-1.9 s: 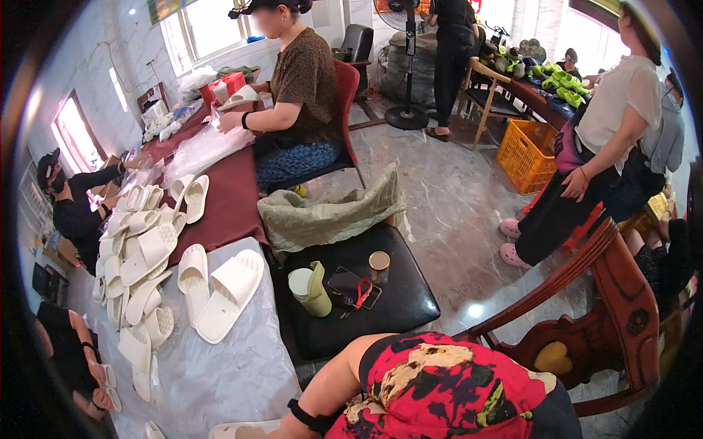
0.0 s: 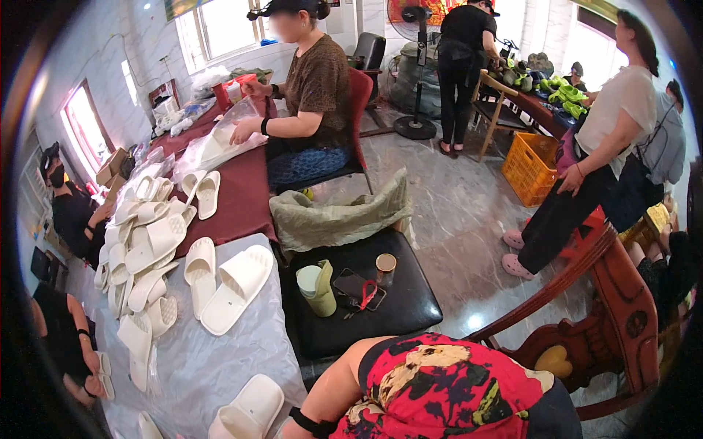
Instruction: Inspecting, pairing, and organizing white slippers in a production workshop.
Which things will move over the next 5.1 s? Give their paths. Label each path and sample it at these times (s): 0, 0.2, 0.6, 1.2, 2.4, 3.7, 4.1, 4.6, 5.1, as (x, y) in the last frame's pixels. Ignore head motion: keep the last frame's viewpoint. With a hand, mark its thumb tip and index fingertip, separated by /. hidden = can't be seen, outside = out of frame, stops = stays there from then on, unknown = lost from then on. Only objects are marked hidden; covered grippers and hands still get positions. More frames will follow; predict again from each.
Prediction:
right hand: outside outside outside outside (198, 398)/(194, 396) (155, 344)/(142, 332) (266, 405)/(257, 405) (272, 404)/(272, 399) (288, 423)/(282, 423)

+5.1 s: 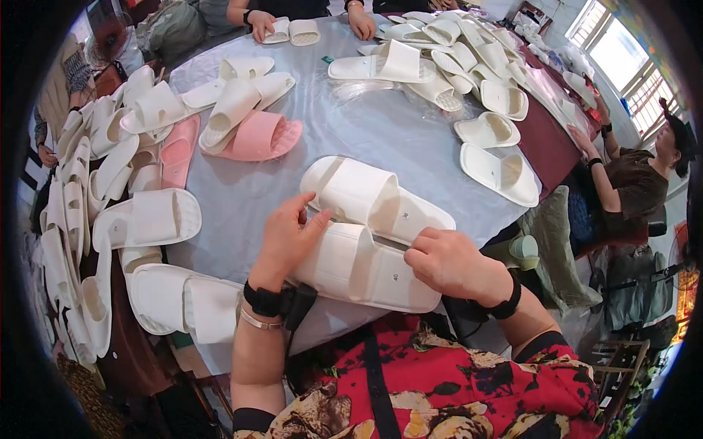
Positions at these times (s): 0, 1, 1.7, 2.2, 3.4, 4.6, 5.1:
white slipper: (357, 267) (344, 273) stops
left hand: (327, 215)/(312, 199) (310, 207)/(309, 199) (314, 211)/(316, 199) (302, 206)/(297, 204) (308, 219)/(311, 202) (298, 213)/(307, 220) (304, 215)/(308, 219)
right hand: (419, 268)/(419, 261) (388, 232)/(388, 230) (381, 235)/(370, 227) (397, 226)/(387, 217) (331, 216)/(316, 206) (325, 229)/(320, 222) (324, 229)/(322, 224)

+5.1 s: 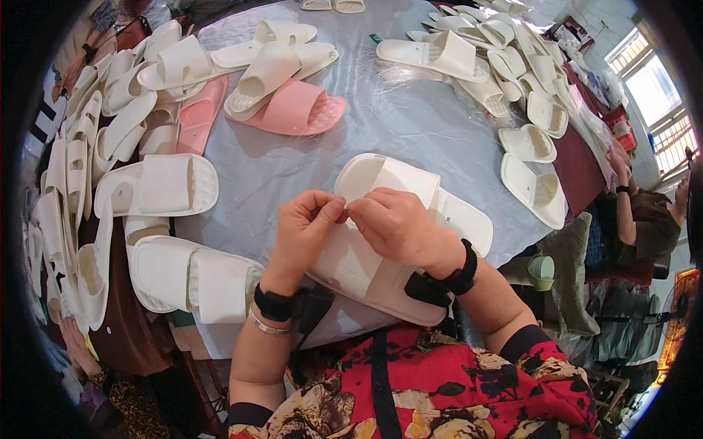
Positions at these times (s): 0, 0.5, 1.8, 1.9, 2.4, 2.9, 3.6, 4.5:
white slipper: (366, 274) (366, 274) (366, 274) (366, 274) (363, 258) (452, 237) (621, 156) (545, 177)
white slipper: (417, 198) (417, 198) (417, 198) (417, 198) (417, 198) (417, 198) (553, 149) (535, 168)
left hand: (339, 203)/(342, 207) (341, 205)/(345, 199) (346, 210)/(341, 181) (343, 209)/(331, 171) (338, 204)/(334, 178) (331, 201)/(331, 182) (333, 212)/(332, 199) (341, 218)/(338, 203)
right hand: (359, 221)/(359, 216) (366, 216)/(360, 206) (363, 212)/(358, 201) (371, 207)/(367, 193) (369, 290)/(361, 253) (467, 244)/(464, 231) (641, 149)/(642, 141) (575, 172)/(576, 159)

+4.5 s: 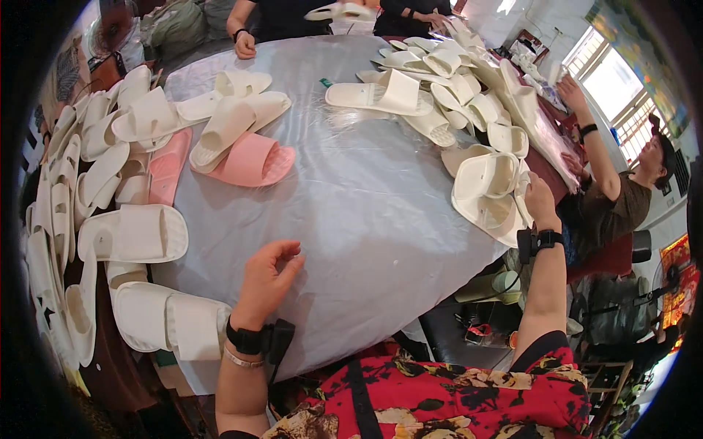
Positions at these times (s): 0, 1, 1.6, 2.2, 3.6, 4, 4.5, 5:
white slipper: (489, 189) (491, 214) stops
white slipper: (154, 318) (154, 318) (154, 318) (149, 336) (279, 217) (286, 254) (310, 294) (310, 297)
white slipper: (198, 328) (198, 328) (198, 328) (185, 340) (340, 200) (459, 174) (356, 259) (353, 259)
left hand: (299, 260)/(296, 247) (318, 259)/(312, 238) (326, 262)/(318, 244) (324, 264)/(318, 250) (228, 221)/(241, 209) (212, 220)/(225, 211) (267, 236)/(267, 226) (270, 239)/(267, 229)
right hand: (530, 184)/(530, 172) (230, 311)/(209, 287) (216, 346)/(170, 320) (214, 347)/(204, 344) (402, 198)/(397, 197) (526, 138)/(515, 138) (320, 204)/(331, 196) (323, 192)/(326, 185)

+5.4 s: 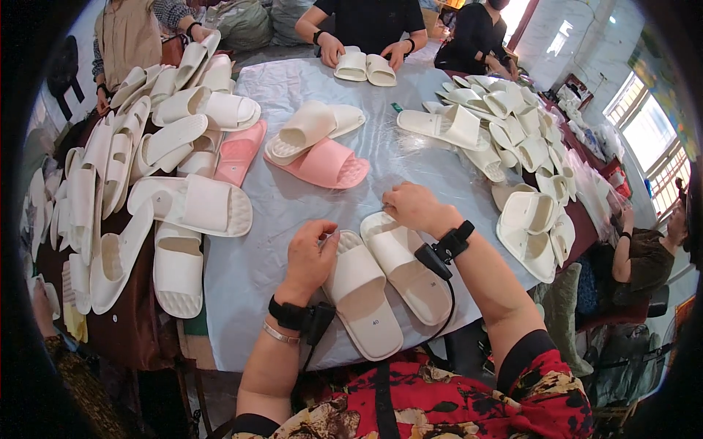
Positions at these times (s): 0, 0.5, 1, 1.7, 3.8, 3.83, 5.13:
left hand: (336, 236)/(333, 229) (337, 237)/(334, 229) (338, 238)/(336, 231) (338, 239)/(335, 231) (347, 268)/(356, 260) (348, 269)/(356, 261) (341, 256)/(338, 252)
right hand: (388, 209)/(390, 206) (387, 210)/(390, 206) (389, 207)/(392, 206) (375, 206)/(377, 206) (373, 293)/(377, 289) (373, 292)/(377, 289) (378, 339)/(363, 330)

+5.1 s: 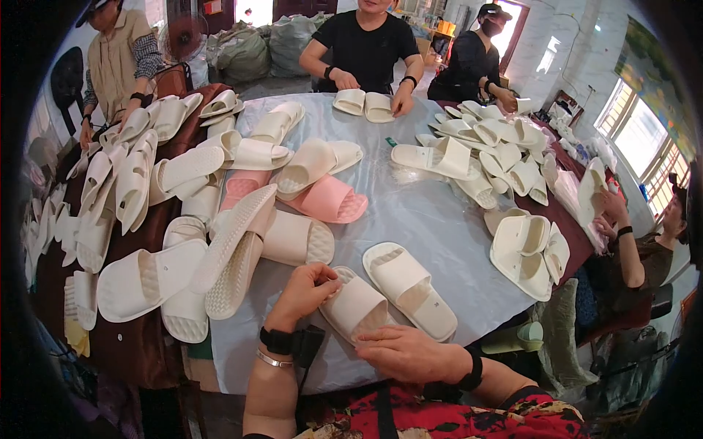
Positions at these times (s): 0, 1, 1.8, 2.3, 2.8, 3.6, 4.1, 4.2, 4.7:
white slipper: (357, 311) (375, 325) stops
left hand: (341, 286)/(338, 283) (345, 271)/(337, 260) (345, 273)/(343, 268) (373, 263)/(374, 258) (370, 269)/(365, 274) (362, 277)/(356, 273) (362, 281)/(353, 277) stops
right hand: (378, 363)/(363, 354) (463, 273)/(465, 268) (442, 315)/(445, 316) (410, 295)/(415, 299) (399, 294)/(405, 296) (372, 285)/(369, 277) (376, 284)/(372, 274) (377, 284)/(372, 274) (376, 290)/(370, 279)

